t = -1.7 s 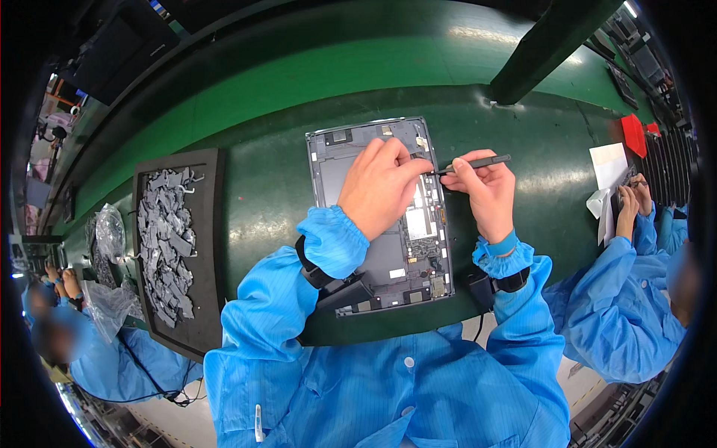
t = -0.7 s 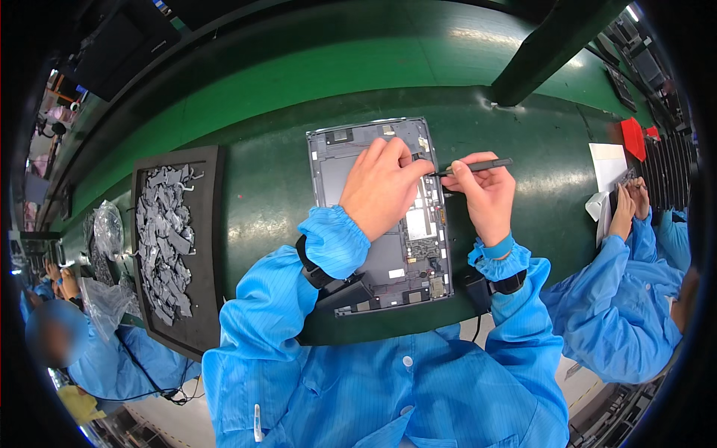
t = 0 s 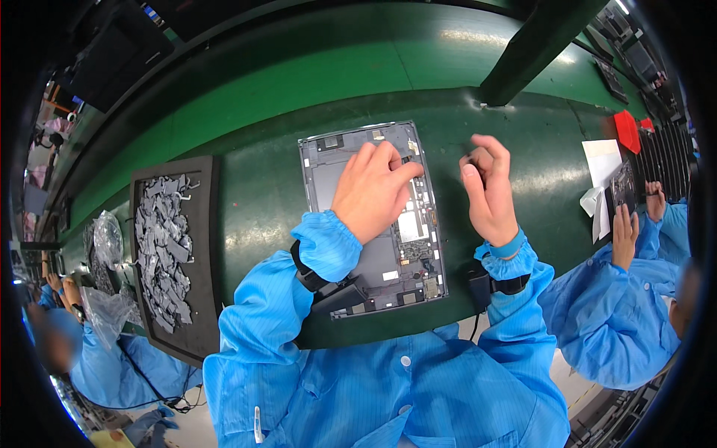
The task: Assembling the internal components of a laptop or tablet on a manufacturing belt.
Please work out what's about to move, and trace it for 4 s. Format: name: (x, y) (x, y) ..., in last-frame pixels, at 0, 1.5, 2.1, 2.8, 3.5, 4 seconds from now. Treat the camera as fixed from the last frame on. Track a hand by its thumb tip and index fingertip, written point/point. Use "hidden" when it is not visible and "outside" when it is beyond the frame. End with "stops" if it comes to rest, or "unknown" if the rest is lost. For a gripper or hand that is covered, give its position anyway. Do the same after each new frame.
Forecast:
open gray tablet chassis: (372, 222) (372, 219) (335, 128) (220, 72) stops
black tweezers: (470, 164) (459, 181) (463, 178) (407, 194) (385, 201) (392, 203)
right hand: (467, 166)/(471, 141) (434, 181)/(439, 186) (441, 165)/(432, 176) (394, 194)/(396, 188) (373, 203)/(373, 199) (382, 204)/(380, 198)

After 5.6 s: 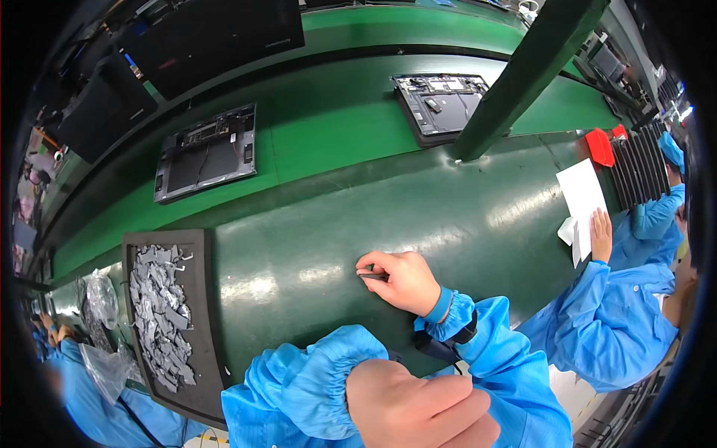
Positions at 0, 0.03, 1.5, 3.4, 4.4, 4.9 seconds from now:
left hand: (495, 421)/(466, 420) (494, 421)/(465, 420) (480, 429)/(467, 423) (481, 427)/(478, 416) (478, 435)/(480, 416) unknown

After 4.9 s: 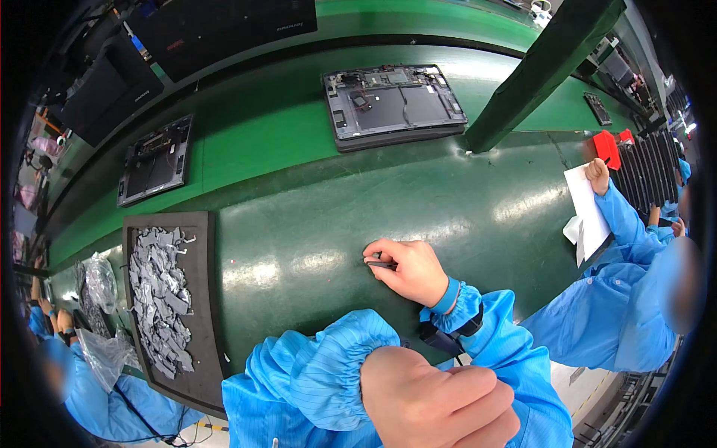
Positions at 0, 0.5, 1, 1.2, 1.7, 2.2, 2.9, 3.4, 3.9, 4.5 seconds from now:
open gray tablet chassis: (393, 102) (393, 102) (393, 102) (393, 102) (393, 102) (358, 101) (349, 137) (354, 274) (351, 277) (356, 284)
black tweezers: (382, 263) (382, 263) (382, 262) (379, 262) (384, 250) (385, 251) (499, 231) (453, 264) (428, 252) (471, 283)
right hand: (374, 265)/(372, 256) (375, 266)/(372, 256) (373, 264)/(371, 254) (372, 265)/(370, 256) (372, 253)/(373, 247) (372, 253)/(374, 248) (464, 228)/(456, 224) (434, 269)/(430, 255) (416, 257)/(409, 241) (443, 283)/(441, 276)

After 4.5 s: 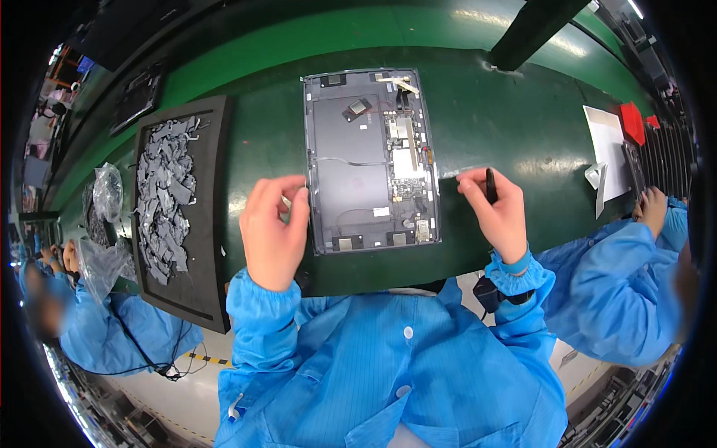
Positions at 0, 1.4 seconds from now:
black tweezers: (491, 187) (431, 216)
left hand: (305, 193)/(302, 178) (389, 241)/(407, 217)
right hand: (462, 182)/(460, 176) (429, 221)/(419, 209)

